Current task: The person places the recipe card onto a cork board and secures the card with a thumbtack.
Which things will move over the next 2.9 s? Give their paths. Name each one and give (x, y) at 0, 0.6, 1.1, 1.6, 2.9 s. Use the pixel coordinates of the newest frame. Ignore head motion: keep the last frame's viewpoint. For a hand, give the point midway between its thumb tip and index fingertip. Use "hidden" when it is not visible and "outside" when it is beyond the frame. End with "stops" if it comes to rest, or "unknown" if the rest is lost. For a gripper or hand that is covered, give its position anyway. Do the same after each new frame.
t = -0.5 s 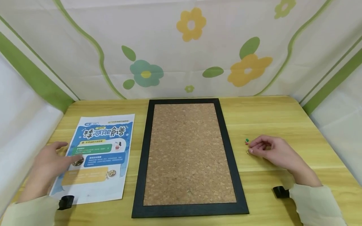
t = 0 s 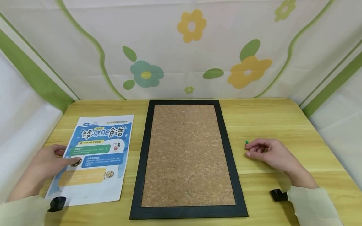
colorful printed recipe card: (96, 158) (95, 159) (94, 154) (91, 139) (104, 121)
left hand: (66, 156) (65, 157) (54, 143) (47, 129) (73, 104)

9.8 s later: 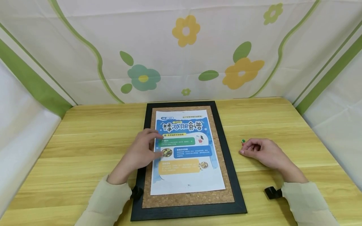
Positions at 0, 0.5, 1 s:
small pale thumbtack: hidden (240, 152) (220, 130)

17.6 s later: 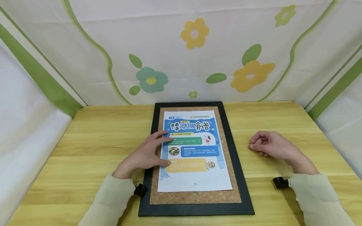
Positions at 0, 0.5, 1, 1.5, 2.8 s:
right hand: (251, 146) (252, 146) (253, 146) (252, 147) (252, 138)

